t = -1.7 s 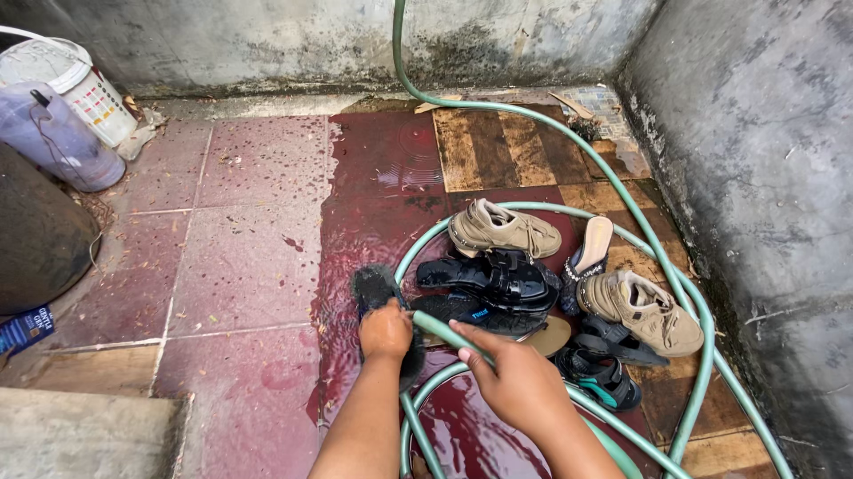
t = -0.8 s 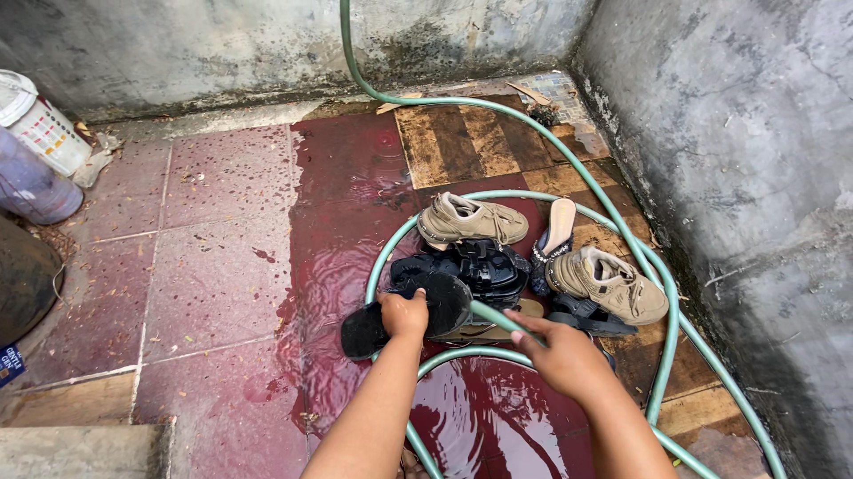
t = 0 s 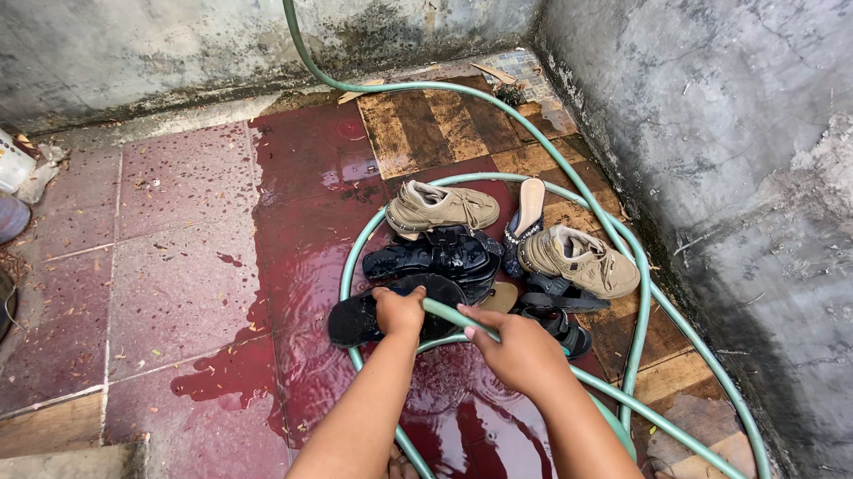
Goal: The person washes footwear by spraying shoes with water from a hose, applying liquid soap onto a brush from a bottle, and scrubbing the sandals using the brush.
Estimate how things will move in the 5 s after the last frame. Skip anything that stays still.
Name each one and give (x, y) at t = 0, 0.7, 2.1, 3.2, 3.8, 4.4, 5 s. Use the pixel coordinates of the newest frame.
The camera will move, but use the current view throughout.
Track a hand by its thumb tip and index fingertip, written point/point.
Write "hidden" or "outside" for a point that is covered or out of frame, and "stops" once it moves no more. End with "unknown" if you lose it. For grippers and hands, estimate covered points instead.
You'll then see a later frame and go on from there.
green garden hose: (453, 317) (472, 237) (524, 318) (499, 260) (478, 196) (463, 216) (452, 250)
black flip-flop with blue lettering: (396, 311) (408, 306) (358, 307) stops
black flip-flop with blue lettering: hidden (438, 334) (346, 374) stops
glossy black slide sandal: (437, 255) (437, 255) (437, 255) (459, 291) (441, 284) (434, 304) (434, 304)
left hand: (423, 290)/(386, 293) (423, 291)/(400, 285) (458, 341)/(451, 322) (450, 276)/(424, 274) (428, 289)/(399, 284) (420, 228)/(427, 214) (428, 256)/(420, 246)
right hand: (466, 330)/(460, 307) (486, 259)/(485, 236) (541, 333)/(536, 314) (510, 279)/(508, 252) (486, 215)/(491, 189) (481, 237)/(476, 212) (469, 270)/(465, 247)

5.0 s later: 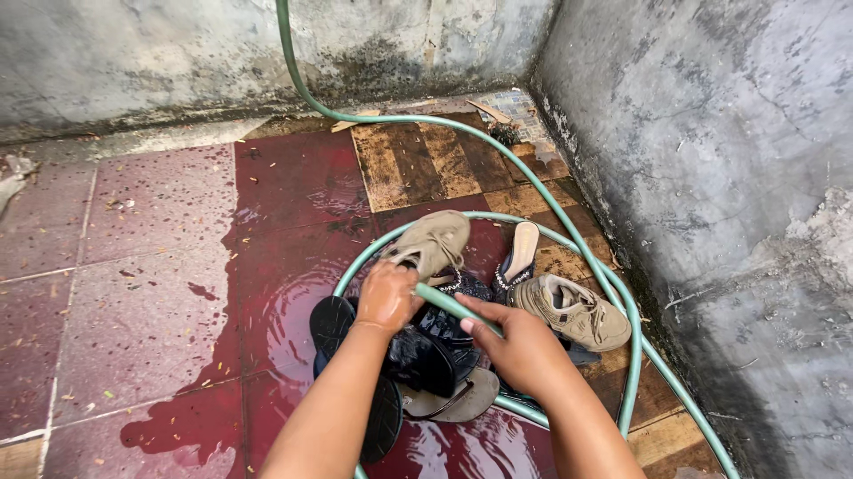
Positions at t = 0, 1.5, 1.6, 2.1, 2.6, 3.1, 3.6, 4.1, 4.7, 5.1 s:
green garden hose: (446, 303) (430, 355) (446, 342) (422, 383) (460, 317) (447, 329) (427, 395) (439, 373) (425, 396) (469, 342)
beige lace-up sneaker: (426, 247) (384, 317) (390, 323) (394, 324) (394, 337) (404, 344) (393, 328) (394, 332) (394, 328) (406, 336)
left hand: (418, 299)/(410, 288) (408, 372)/(403, 352) (414, 384)/(410, 357) (412, 324)/(418, 330) (424, 346)/(405, 332) (455, 365)/(434, 344) (416, 345)/(413, 358) (404, 321)/(406, 334) (422, 332)/(421, 343) (407, 321)/(410, 323)
right hand: (464, 327)/(459, 300) (445, 380)/(448, 349) (458, 364)/(458, 331) (451, 409)/(436, 375) (482, 346)/(483, 315) (470, 360)/(467, 324) (464, 425)/(441, 386) (462, 399)/(456, 366) (454, 419)/(440, 383) (488, 367)/(487, 337)

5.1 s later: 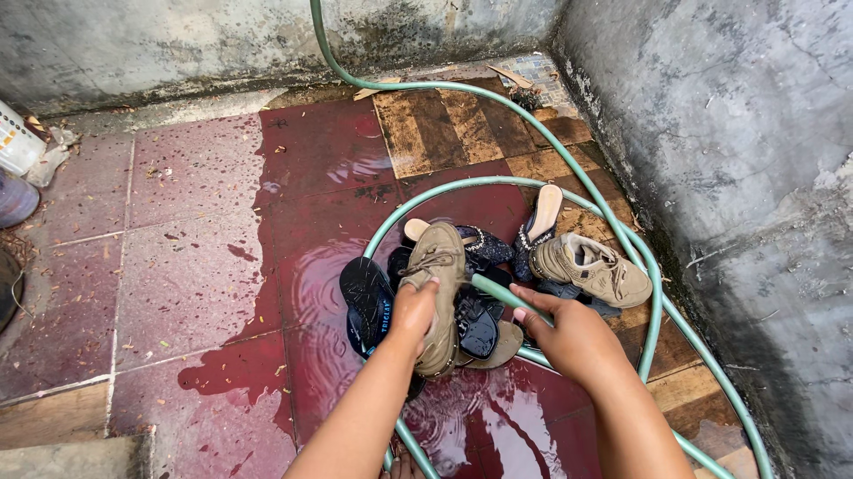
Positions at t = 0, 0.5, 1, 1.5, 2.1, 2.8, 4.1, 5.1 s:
green garden hose: (498, 293) (496, 307) (498, 319) (541, 271) (537, 256) (544, 269) (675, 318) (594, 342)
beige lace-up sneaker: (435, 293) (441, 295) (457, 294) (449, 283) (319, 292) (326, 310) stops
black strappy sport sandal: (579, 303) (579, 303) (579, 303) hidden hidden hidden (597, 302) (586, 299)
left hand: (435, 279)/(437, 283) (448, 287)/(448, 285) (479, 345)/(473, 331) (461, 300)/(449, 291) (340, 260)/(331, 276) (503, 347)/(495, 288) (541, 314)/(551, 292) (555, 328)/(561, 304)
right hand: (517, 315)/(515, 289) (515, 327)/(509, 304) (519, 337)/(512, 318) (557, 293)/(558, 268) (558, 281)/(552, 251) (570, 291)/(559, 267) (695, 341)/(693, 329) (619, 355)/(604, 342)

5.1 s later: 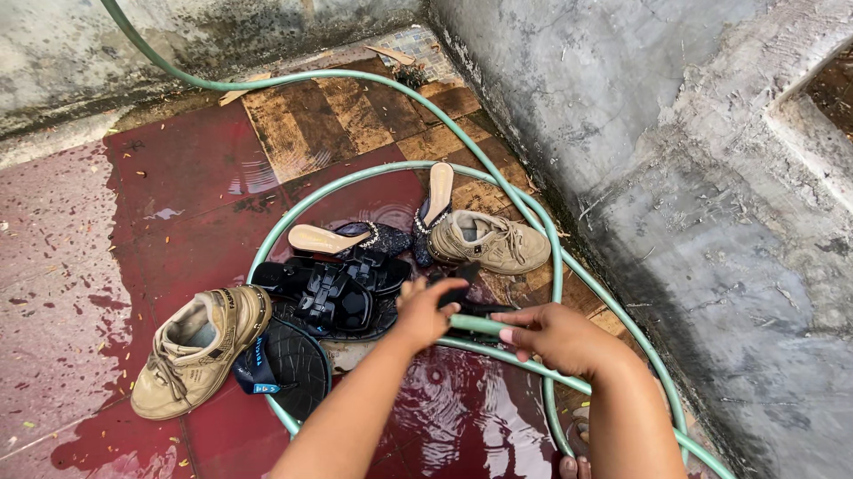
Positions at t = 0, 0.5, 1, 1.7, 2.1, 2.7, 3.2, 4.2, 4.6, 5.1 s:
green garden hose: (480, 326) (540, 303) (542, 303) (554, 253) (503, 195) (502, 206) (491, 262) (483, 297) (468, 291) (451, 287)
beige lace-up sneaker: (489, 242) (489, 242) (489, 242) (479, 255) (465, 265) (466, 265) (459, 266) (438, 288) (415, 288) (408, 284)
black strappy sport sandal: (454, 287) (470, 282) (459, 295) (505, 434) stops
left hand: (456, 315)/(460, 289) (472, 320)/(474, 292) (474, 324)/(471, 315) (444, 285)/(443, 281) (449, 319)/(441, 308) (449, 320)/(441, 300) (447, 323)/(442, 305) (432, 285)/(412, 296) (384, 272)/(394, 284) (364, 289)/(390, 290)
right hand: (501, 335)/(492, 323) (554, 316)/(554, 306) (568, 321)/(559, 307) (569, 275)/(573, 257) (510, 215)/(516, 195) (513, 229)/(518, 207) (506, 279)/(504, 259) (502, 315)/(487, 291) (483, 308)/(480, 287) (473, 308)/(463, 285)

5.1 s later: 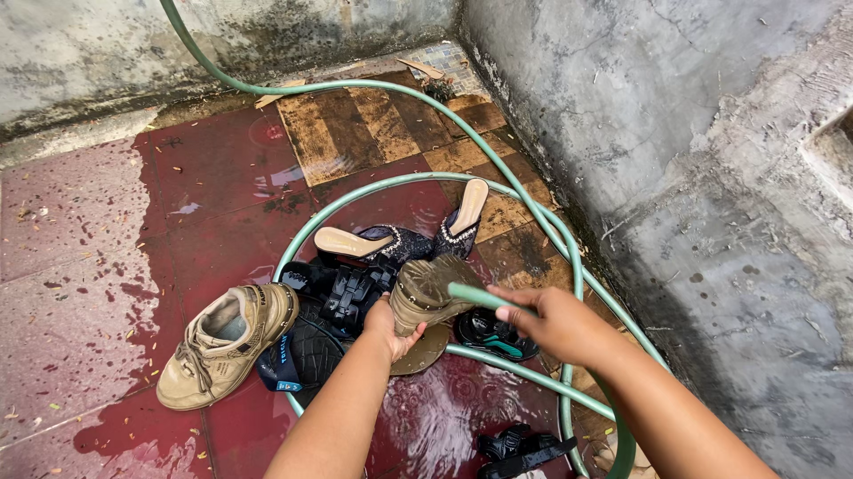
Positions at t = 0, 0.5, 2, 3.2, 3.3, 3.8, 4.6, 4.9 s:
green garden hose: (480, 297) (476, 307) (480, 340) (307, 382) (269, 397) (187, 477) (247, 380) (247, 380)
beige lace-up sneaker: (433, 291) (435, 291) (445, 312) (428, 318) stops
left hand: (388, 294)/(413, 296) (389, 282)/(411, 290) (455, 354)/(441, 343) (307, 333)/(309, 355) (254, 340)/(275, 357) outside/(159, 452) outside outside
right hand: (502, 319)/(491, 295) (496, 325)/(485, 303) (507, 360)/(490, 339) (321, 417)/(312, 372) (280, 436)/(268, 387) outside outside outside

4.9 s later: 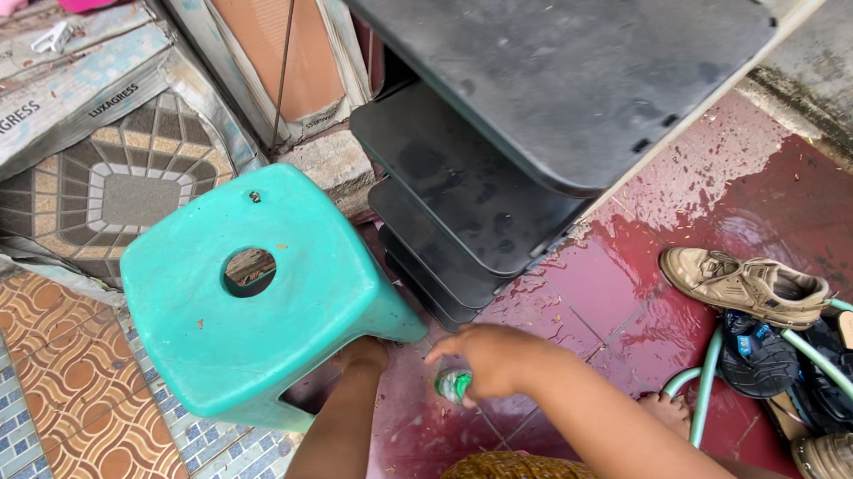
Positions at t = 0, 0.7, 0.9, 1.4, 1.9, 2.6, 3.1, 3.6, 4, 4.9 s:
green garden hose: (809, 354) (809, 354) (809, 354) (809, 354) (809, 354) (809, 354) outside (778, 369) (792, 394) (813, 389)
white scrub brush: (370, 345) (396, 358) (475, 402) (757, 348) outside outside (702, 351) (668, 356) (680, 366) (698, 378)
soap bottle with green cap: (454, 386) (471, 373) (531, 352) (775, 390) outside outside outside stops
left hand: (379, 357)/(357, 335) (423, 381)/(421, 385) (488, 405)/(481, 399) (718, 374)/(714, 349) outside outside (713, 319)/(710, 330) (677, 323)/(672, 340) (693, 332)/(683, 342) (724, 353)/(704, 368)
right hand: (477, 406)/(432, 361) (501, 380)/(486, 367) (567, 360)/(553, 342) outside/(852, 405) outside outside (790, 432)/(793, 421) (739, 395)/(743, 374) (753, 412)/(756, 401) (772, 401)/(767, 397)

